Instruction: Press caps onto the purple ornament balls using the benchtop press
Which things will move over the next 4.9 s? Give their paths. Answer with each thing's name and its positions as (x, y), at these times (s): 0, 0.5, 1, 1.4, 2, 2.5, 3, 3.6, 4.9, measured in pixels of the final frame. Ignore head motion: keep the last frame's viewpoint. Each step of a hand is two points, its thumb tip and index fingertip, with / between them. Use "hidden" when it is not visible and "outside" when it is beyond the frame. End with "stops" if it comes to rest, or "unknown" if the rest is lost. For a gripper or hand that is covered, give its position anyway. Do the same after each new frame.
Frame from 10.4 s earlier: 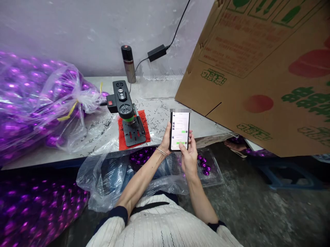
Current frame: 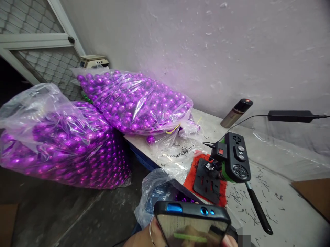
black smartphone: hidden hidden outside outside outside (289, 246) (281, 232) (276, 225) (279, 228)

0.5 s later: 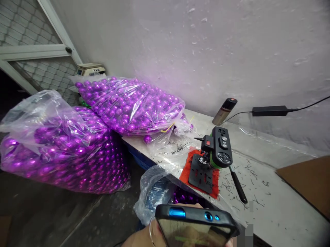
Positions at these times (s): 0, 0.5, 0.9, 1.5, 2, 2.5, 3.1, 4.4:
black smartphone: hidden outside outside (281, 242) (270, 222) (264, 210) (260, 205) (263, 208)

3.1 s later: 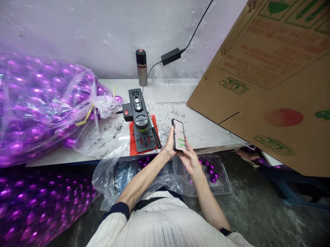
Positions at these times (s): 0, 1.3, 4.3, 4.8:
black smartphone: (179, 136) (180, 136) (192, 74) (192, 74)
left hand: (172, 125)/(184, 133) (174, 125)/(185, 133) (108, 124)/(113, 119) (105, 119)/(98, 110)

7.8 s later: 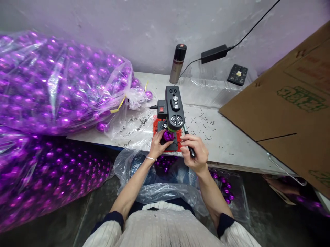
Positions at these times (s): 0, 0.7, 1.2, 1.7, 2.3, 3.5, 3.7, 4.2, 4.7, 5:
black press lever: (190, 148) (185, 149) (183, 149) (192, 147) (190, 148) (189, 146) (189, 148) (189, 148) (185, 150) (185, 150)
purple ornament ball: (168, 136) (168, 136) (168, 136) (169, 157) hidden hidden hidden hidden hidden hidden
purple ornament ball: hidden hidden hidden hidden hidden (155, 134) (163, 134) (168, 136) stops
left hand: (173, 143)/(167, 131) (173, 141)/(167, 131) (173, 142)/(167, 130) (173, 166)/(167, 149) (133, 110)/(133, 99) (160, 136)/(155, 128) (168, 139)/(161, 128) (172, 142)/(167, 128) stops
right hand: (181, 147)/(179, 143) (182, 150)/(177, 152) (179, 150)/(175, 151) (187, 141)/(182, 149) (186, 141)/(181, 150) (184, 141)/(180, 149) (184, 142)/(179, 148) (184, 143)/(178, 147) (182, 147)/(177, 151) (182, 149)/(177, 151)

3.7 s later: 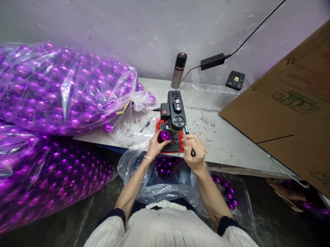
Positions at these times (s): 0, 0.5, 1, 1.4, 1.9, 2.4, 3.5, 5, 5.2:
purple ornament ball: (165, 136) (171, 138) (171, 138) (170, 138) (170, 138) (173, 165) hidden hidden hidden
purple ornament ball: hidden hidden hidden hidden hidden hidden (146, 112) (170, 137) (171, 137)
left hand: (170, 141)/(163, 130) (174, 143)/(169, 130) (175, 143)/(169, 132) (174, 144)/(169, 132) (175, 143)/(169, 132) (175, 171)/(169, 149) (147, 109)/(146, 111) (174, 141)/(169, 131) (174, 142)/(168, 132)
right hand: (186, 141)/(181, 147) (186, 142)/(180, 147) (184, 147)/(179, 150) (184, 149)/(179, 151) (185, 146)/(180, 150) (188, 140)/(183, 148) stops

